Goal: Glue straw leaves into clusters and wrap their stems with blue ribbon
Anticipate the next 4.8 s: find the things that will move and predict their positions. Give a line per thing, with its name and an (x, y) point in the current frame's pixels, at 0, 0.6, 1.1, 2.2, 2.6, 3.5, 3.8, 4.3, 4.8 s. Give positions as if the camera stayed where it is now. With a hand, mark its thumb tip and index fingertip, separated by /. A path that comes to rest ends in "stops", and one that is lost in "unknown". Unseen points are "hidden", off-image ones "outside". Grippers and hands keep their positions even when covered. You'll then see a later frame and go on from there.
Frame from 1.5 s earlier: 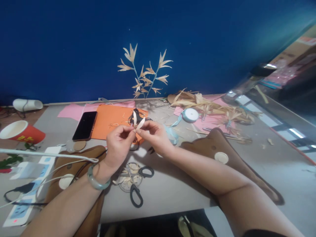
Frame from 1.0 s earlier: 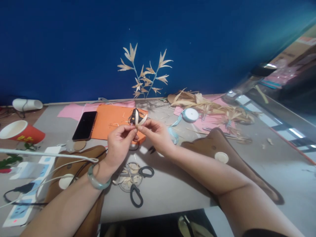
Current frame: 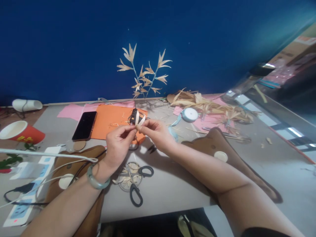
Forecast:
right hand: (137, 126)/(140, 130) (140, 133)/(138, 130) (136, 130)/(139, 129) (137, 138)/(135, 127) (141, 138)/(139, 131) (142, 120)/(144, 122) (151, 111)/(151, 122) (143, 118)/(148, 122) (139, 124)/(141, 127)

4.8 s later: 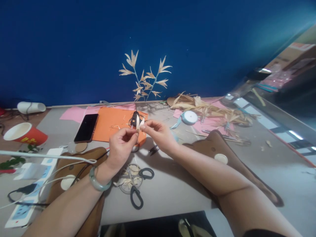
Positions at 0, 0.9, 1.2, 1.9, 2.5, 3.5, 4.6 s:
right hand: (140, 126)/(142, 130) (142, 125)/(144, 132) (142, 124)/(142, 133) (141, 128)/(140, 133) (139, 130)/(138, 132) (138, 131)/(141, 131) (137, 132)/(138, 135)

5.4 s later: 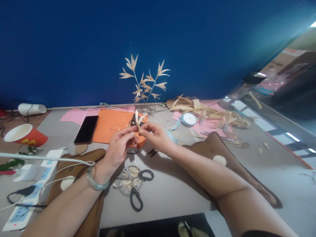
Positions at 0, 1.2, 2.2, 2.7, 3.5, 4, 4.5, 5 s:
small straw leaf cluster: (139, 122) (136, 132) (131, 125) (129, 122) (127, 120) (138, 127) stops
left hand: (136, 133)/(139, 128) (140, 141)/(137, 143) (137, 133)/(133, 134) (134, 130)/(132, 132) (132, 127)/(131, 128) (142, 134)/(140, 136) stops
right hand: (139, 130)/(140, 132) (141, 145)/(142, 145) (140, 134)/(142, 134) (149, 117)/(149, 128) (146, 121)/(145, 117) (142, 128)/(141, 133) stops

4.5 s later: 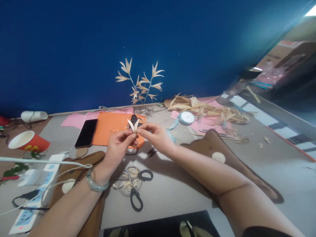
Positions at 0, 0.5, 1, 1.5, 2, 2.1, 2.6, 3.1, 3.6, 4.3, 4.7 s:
small straw leaf cluster: (134, 128) (135, 127) (135, 127) (135, 128) (133, 128) (132, 128) (130, 125) (126, 124) (126, 124) (126, 123) (128, 124)
left hand: (137, 134)/(135, 135) (139, 135)/(137, 136) (138, 135)/(136, 136) (137, 135)/(136, 135) (136, 134)/(134, 135) (135, 134)/(134, 134) (134, 132)/(133, 132) (130, 130)/(130, 130) (130, 130)/(129, 129) (130, 129)/(129, 130) (132, 131)/(131, 132)
right hand: (137, 130)/(137, 133) (137, 130)/(138, 133) (136, 130)/(139, 136) (136, 131)/(137, 136) (137, 133)/(134, 133) (137, 134)/(134, 133) (140, 125)/(135, 129) (137, 130)/(136, 132) (137, 130)/(135, 134) (140, 126)/(142, 135) (132, 136)/(133, 135)

